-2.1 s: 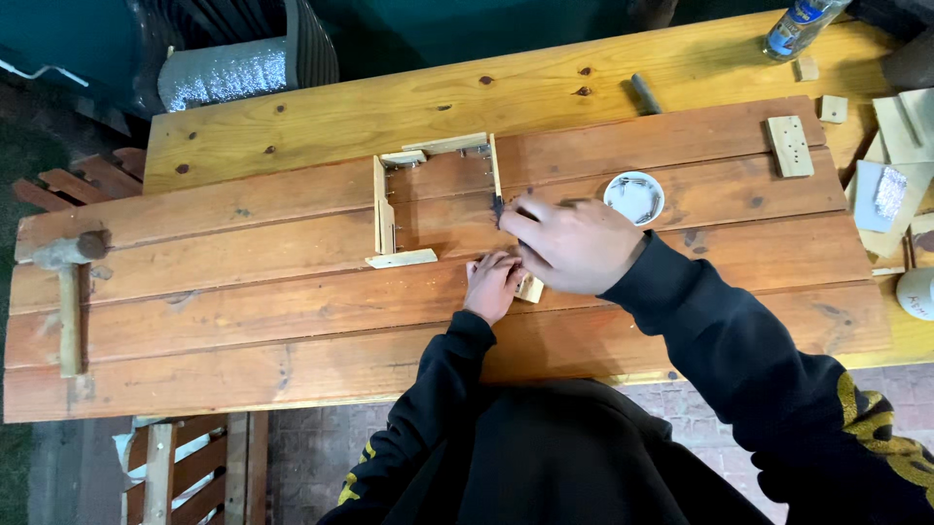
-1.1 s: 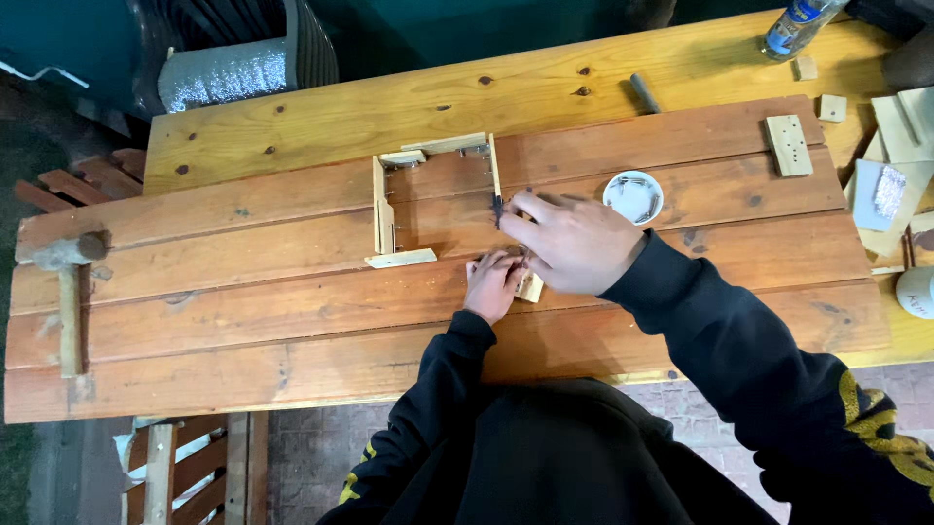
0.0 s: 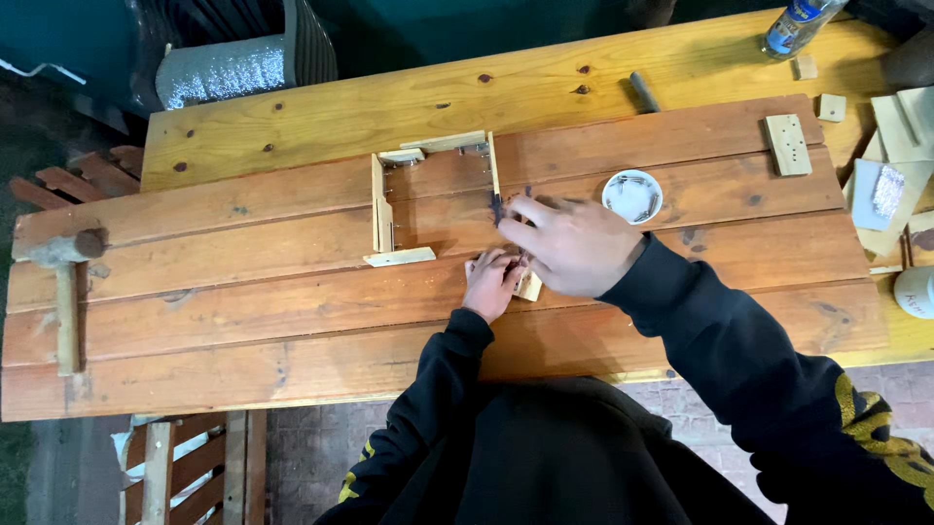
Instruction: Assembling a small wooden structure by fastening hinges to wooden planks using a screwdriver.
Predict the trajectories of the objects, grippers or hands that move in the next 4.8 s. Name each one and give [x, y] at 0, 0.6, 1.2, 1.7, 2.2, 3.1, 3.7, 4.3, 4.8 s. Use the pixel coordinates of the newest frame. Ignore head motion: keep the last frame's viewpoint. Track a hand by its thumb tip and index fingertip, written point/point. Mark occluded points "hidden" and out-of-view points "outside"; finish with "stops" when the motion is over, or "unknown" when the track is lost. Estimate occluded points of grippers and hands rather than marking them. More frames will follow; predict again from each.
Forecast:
green and black screwdriver: hidden hidden [639, 263] [570, 245] [596, 249] stops
metal L-shaped bracket: hidden hidden [523, 255] [526, 254] [528, 255] [526, 257] [509, 251] [323, 213] [330, 215]
left hand: [523, 267]/[520, 266] [523, 268]/[519, 262] [520, 268]/[525, 261] [526, 267]/[527, 263] [529, 276]/[522, 263] [534, 271]/[523, 253] [516, 261]/[501, 254] [323, 235]/[317, 229] [342, 232]/[329, 230]
right hand: [529, 249]/[507, 232] [528, 253]/[505, 232] [656, 281]/[683, 278] [572, 276]/[585, 271] [539, 266]/[540, 270] [626, 201]/[641, 190] [526, 244]/[524, 241] [338, 206]/[346, 201] [346, 205]/[347, 203]

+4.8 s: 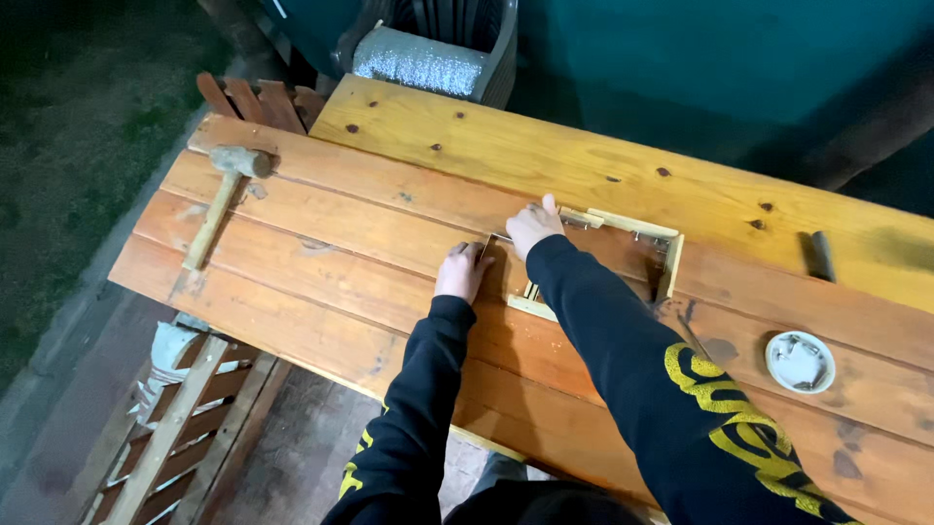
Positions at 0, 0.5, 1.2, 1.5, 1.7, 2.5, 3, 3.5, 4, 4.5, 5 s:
green and black screwdriver: [753, 398] [753, 398] [753, 398] [753, 398] [753, 398] [753, 398] [753, 398] [753, 398] [761, 409] [922, 480] [844, 427]
small square wooden block: [663, 391] [663, 391] [796, 380] outside outside outside outside stops
two wooden planks joined by a bracket: [654, 232] [654, 232] [654, 232] [654, 232] [654, 232] [654, 232] [659, 236] [710, 243] [706, 340] [656, 395] [661, 386]
left hand: [494, 258]/[481, 249] [527, 327]/[514, 335] [726, 377]/[721, 371] [784, 431]/[767, 430] [800, 442]/[783, 446] [769, 423]/[747, 423] [639, 240]/[653, 216] [688, 237]/[700, 224] [731, 333]/[713, 295] [678, 370]/[655, 326] [672, 372]/[640, 348]
right hand: [520, 239]/[518, 237] [654, 306]/[657, 302] [789, 407]/[848, 386] outside outside outside [771, 420]/[787, 377] [765, 488]/[777, 458] [773, 445]/[786, 432] [905, 480]/outside [835, 432]/[859, 423]

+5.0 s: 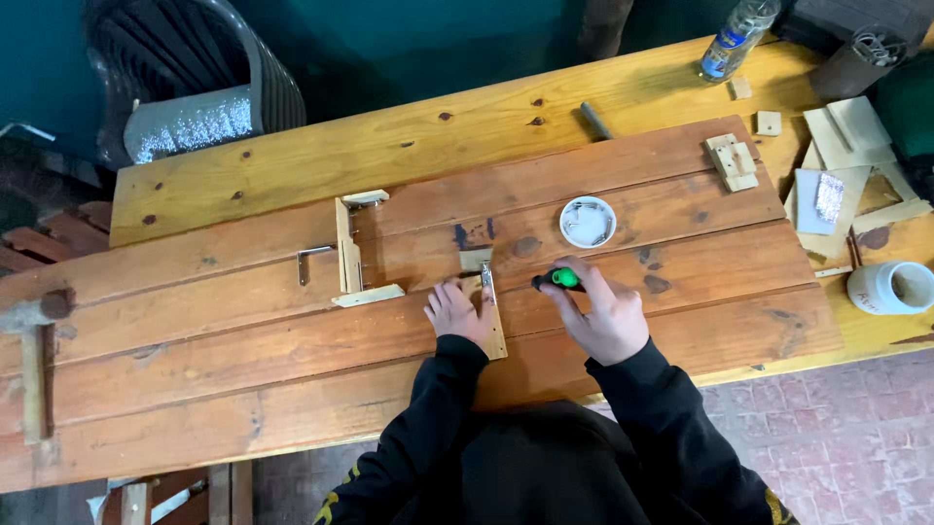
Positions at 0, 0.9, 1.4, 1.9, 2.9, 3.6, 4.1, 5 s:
green and black screwdriver: [555, 279] [516, 281] [492, 276] [487, 277] hidden hidden hidden hidden
left hand: [491, 293]/[462, 287] [493, 304]/[492, 298] stops
right hand: [550, 287]/[556, 271] [518, 287]/[528, 269] [490, 277]/[505, 273] [493, 285]/[503, 268] [487, 291]/[468, 271] [476, 295]/[471, 274] [478, 295]/[471, 281] [496, 288]/[473, 277]

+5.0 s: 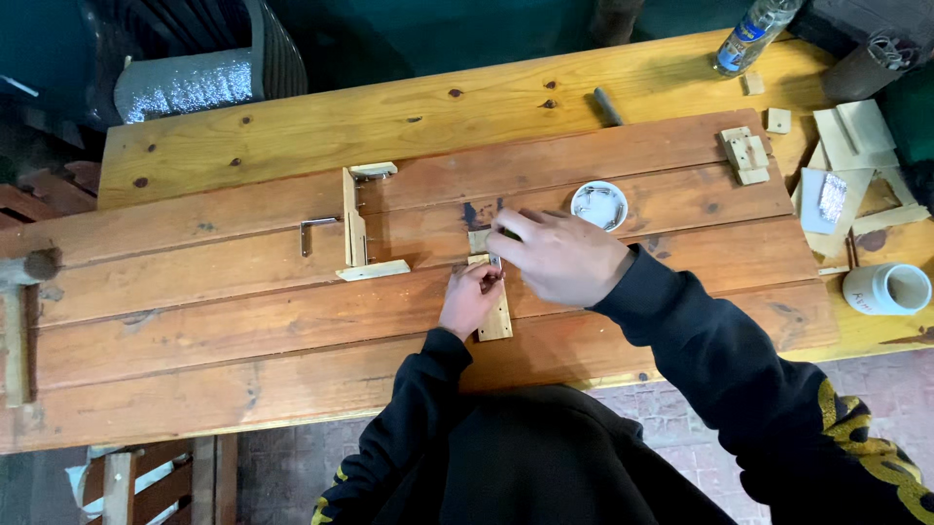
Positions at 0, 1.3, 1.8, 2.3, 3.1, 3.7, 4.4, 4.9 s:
green and black screwdriver: hidden hidden hidden hidden hidden [595, 255] [564, 256] [564, 256]
right hand: [520, 260]/[498, 247] [509, 264]/[499, 233] [514, 258]/[495, 241] [498, 263]/[489, 243] [509, 259]/[496, 244] [621, 272]/[645, 259] [510, 282]/[522, 275] [574, 231]/[584, 232]

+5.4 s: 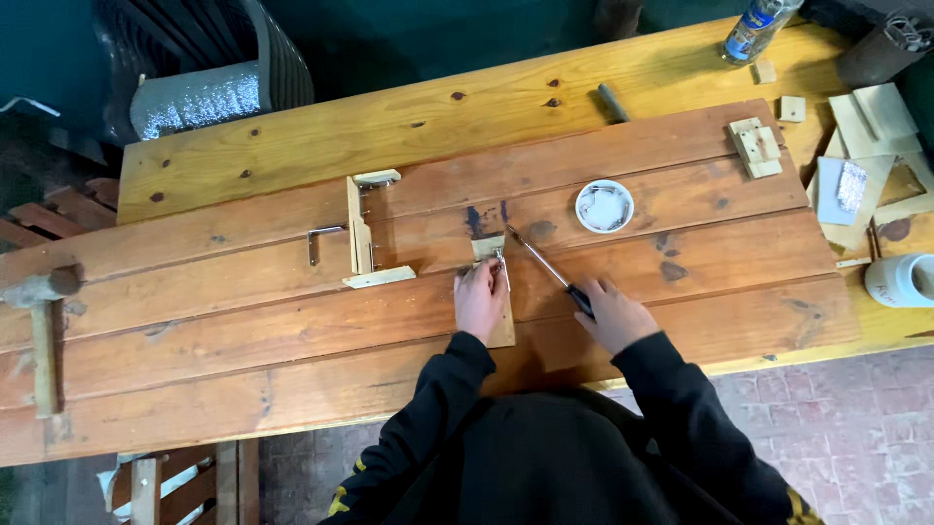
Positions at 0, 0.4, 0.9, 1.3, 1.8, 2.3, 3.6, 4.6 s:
green and black screwdriver: [566, 286] [594, 246] [475, 243] [458, 243] [474, 248] hidden hidden [465, 233]
right hand: [579, 316]/[587, 294] [586, 261]/[607, 245] [518, 254]/[525, 238] [513, 251]/[525, 236] [503, 246]/[521, 241] [503, 250]/[490, 238] [496, 261]/[485, 243] [511, 255]/[488, 233]

